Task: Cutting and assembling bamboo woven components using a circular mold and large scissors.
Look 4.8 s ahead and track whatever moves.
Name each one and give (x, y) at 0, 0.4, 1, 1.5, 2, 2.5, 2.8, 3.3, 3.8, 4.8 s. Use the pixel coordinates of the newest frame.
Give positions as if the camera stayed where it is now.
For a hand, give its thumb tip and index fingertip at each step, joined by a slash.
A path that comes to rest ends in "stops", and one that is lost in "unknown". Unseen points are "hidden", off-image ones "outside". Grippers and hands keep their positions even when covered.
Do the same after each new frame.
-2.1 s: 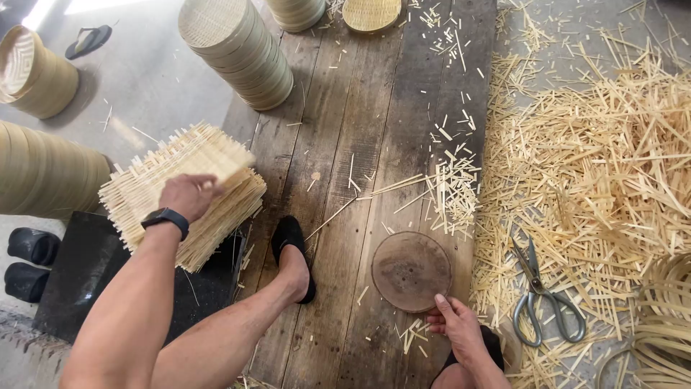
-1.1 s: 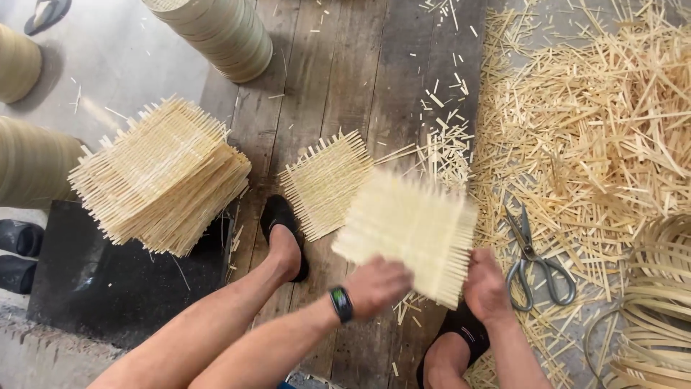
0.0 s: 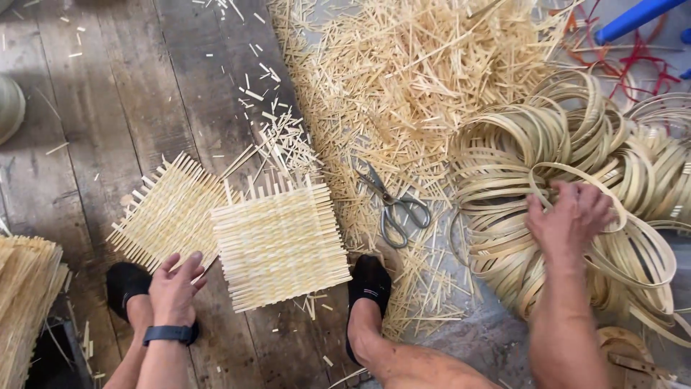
woven bamboo mat: (281, 245) (281, 245) (281, 245) (281, 245) (281, 245) (281, 245) (281, 245) (281, 245) (281, 245) (296, 245)
thin bamboo hoop: (578, 198) (504, 234) (333, 317) (332, 281) (281, 262) (286, 264) (287, 238) (288, 240) (294, 245) (303, 246)
left hand: (196, 258)/(179, 255) (258, 203)/(275, 203) (256, 221)/(285, 267) (249, 218)/(282, 238) (201, 216)/(201, 244) (214, 230)/(221, 248) (234, 239)/(236, 239) (245, 247)/(242, 246) (255, 253)/(251, 250) (266, 260)/(262, 257)
right hand: (533, 199)/(557, 190) (419, 247)/(418, 247) (283, 268)/(283, 262) (278, 225)/(286, 212) (329, 188)/(330, 212) (331, 196)/(323, 218) (325, 224)/(329, 218) (324, 225)/(330, 221) (330, 227)/(332, 229) (340, 241)/(343, 236)

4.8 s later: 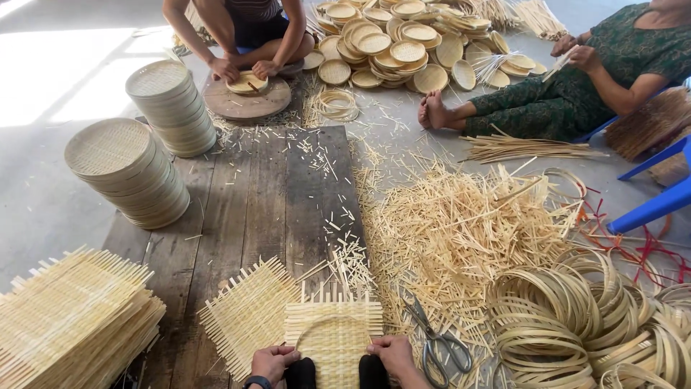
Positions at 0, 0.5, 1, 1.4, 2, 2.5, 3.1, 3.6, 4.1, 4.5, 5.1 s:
round wooden mold: hidden hidden hidden hidden hidden hidden hidden (355, 309) (341, 335) (335, 318) (327, 322)
woven bamboo mat: (334, 340) (343, 322) (342, 316) (338, 335) (334, 324) (328, 319) (334, 337) (369, 310) (351, 322) (346, 308) (337, 311)
large metal scissors: (433, 338) (433, 338) (433, 338) (433, 338) (433, 338) (433, 338) (433, 338) (433, 338) (415, 326) (414, 322) (371, 336)
left hand: (298, 355)/(294, 352) (327, 310)/(328, 305) (327, 305)/(328, 303) (325, 301)/(323, 308) (327, 293)/(324, 298) (297, 317)/(292, 317) (302, 318)/(298, 326) (350, 329)/(346, 307) (341, 353)/(330, 311) (351, 351)/(346, 300) (351, 337)/(329, 301)

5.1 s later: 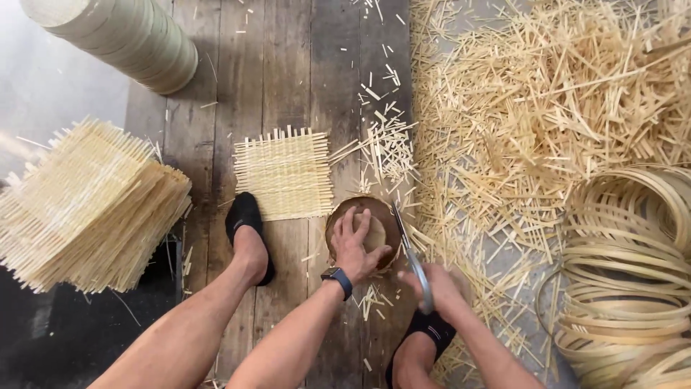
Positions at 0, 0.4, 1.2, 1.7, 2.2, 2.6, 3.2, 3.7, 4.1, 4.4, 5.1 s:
round wooden mold: (364, 233) (366, 232) (374, 234) (380, 234) (383, 235) (382, 238) (383, 237) (387, 240) (389, 244) (382, 237) (387, 241)
woven bamboo mat: (367, 234) (370, 234) (377, 236) (382, 236) (384, 236) (383, 240) (382, 237) (385, 240) (386, 243) (381, 235) (387, 238)
large metal scissors: (412, 257) (486, 253) (444, 264) (442, 236) (438, 236) (452, 239) (436, 234) (439, 235) (440, 239) (449, 246) (440, 233)
left hand: (389, 253)/(368, 211) (385, 259)/(373, 211) (399, 255)/(369, 210) (398, 258)/(378, 210) (395, 264)/(389, 213) (382, 265)/(396, 217) (390, 261)/(385, 209) (398, 262)/(387, 213) (393, 268)/(400, 221) (395, 265)/(380, 212) (386, 268)/(386, 215)
right hand: (402, 276)/(413, 282) (444, 263)/(449, 263) (442, 285)/(465, 271) (440, 250)/(470, 242) (439, 248)/(466, 243) (451, 253)/(476, 243) (438, 253)/(463, 241) (443, 247)/(465, 237) (443, 251)/(469, 239) (459, 254)/(472, 248) (445, 252)/(464, 240)

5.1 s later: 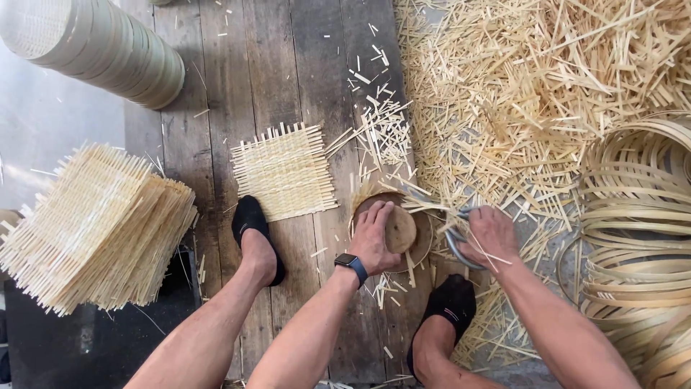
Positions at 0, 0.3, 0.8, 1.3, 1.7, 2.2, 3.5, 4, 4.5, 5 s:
round wooden mold: (393, 230) (390, 230) (394, 229) (393, 228) (391, 228) (391, 232) (401, 242) (403, 245) (399, 238) (424, 242)
woven bamboo mat: (392, 227) (390, 227) (394, 226) hidden hidden hidden hidden hidden hidden (421, 231)
thin bamboo hoop: hidden hidden hidden (394, 227) (391, 227) (392, 231) (404, 240) (404, 246) (399, 239) (421, 229)
large metal scissors: (449, 215) (452, 219) (448, 214) (446, 211) (454, 216) (447, 213) (493, 215) stops
left hand: (395, 257)/(389, 203) (410, 258)/(401, 207) (413, 252)/(398, 203) (410, 254)/(398, 203) (407, 256)/(404, 208) (399, 264)/(410, 216) (360, 214)/(357, 215) (364, 234)/(362, 235) (376, 260)/(382, 263) (402, 239)/(402, 224)
right hand: (457, 233)/(476, 219) (455, 237)/(474, 218) (454, 230)/(478, 211) (455, 226)/(479, 216) (480, 233)/(484, 231) (471, 226)/(480, 222) (440, 241)/(441, 239) (440, 249)/(439, 248) (422, 264)/(421, 269) (411, 258)/(432, 241)

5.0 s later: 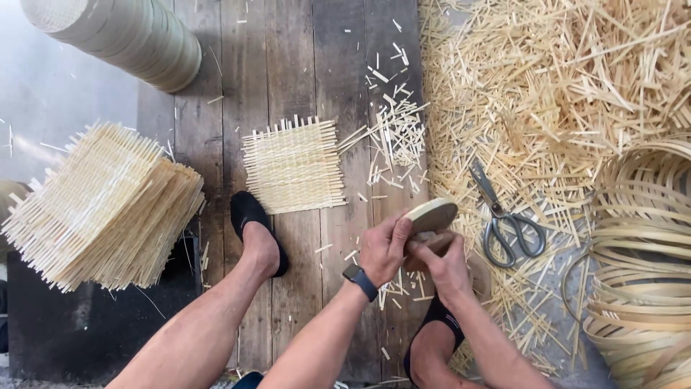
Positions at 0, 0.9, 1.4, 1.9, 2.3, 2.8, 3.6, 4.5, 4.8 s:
round wooden mold: (430, 229) (471, 256) (411, 243) (382, 231) (378, 226) hidden hidden hidden hidden
woven bamboo mat: (430, 215) (352, 84) outside stops
woven bamboo mat: (294, 166) (294, 166) (294, 166) (291, 168) (288, 140) (377, 219) (375, 217) (395, 216) (393, 246)
thin bamboo hoop: (430, 213) (352, 84) outside stops
left hand: (408, 223)/(409, 210) (330, 129)/(345, 141) (381, 225)/(380, 220) (295, 209)/(286, 175) (297, 174)/(297, 158) (358, 241)/(344, 215) (342, 219)/(325, 205) (378, 247)/(382, 250) (422, 274)/(421, 277)
right hand: (415, 245)/(436, 231) (498, 264)/(482, 238) (452, 245)/(430, 236) (409, 255)/(404, 252) (413, 246)/(409, 247) (412, 230)/(416, 220) (412, 230)/(420, 217) outside outside

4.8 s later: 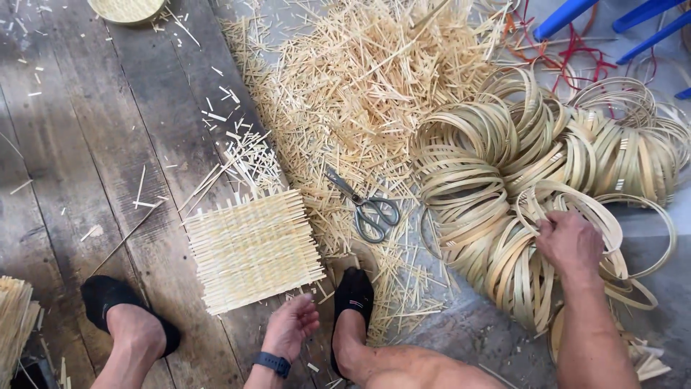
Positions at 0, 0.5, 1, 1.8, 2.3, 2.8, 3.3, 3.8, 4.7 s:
thin bamboo hoop: (569, 219) (599, 155) (572, 146) outside (334, 280) (314, 338) (287, 299) (250, 267) (262, 253)
left hand: (304, 297)/(306, 300) (325, 281)/(323, 278) (325, 282)/(326, 276) (327, 280)/(328, 272) (283, 241)/(298, 232) (231, 252)/(247, 283) (184, 249)/(215, 271) (167, 242)/(178, 259) (217, 268)/(216, 266)
right hand: (538, 225)/(546, 218) (548, 192)/(550, 190) (552, 179)/(539, 182) (605, 247)/(602, 239) (331, 303)/(322, 263) (247, 310)/(250, 295) (247, 242)/(243, 226) (285, 205)/(276, 222) (300, 241)/(305, 234)

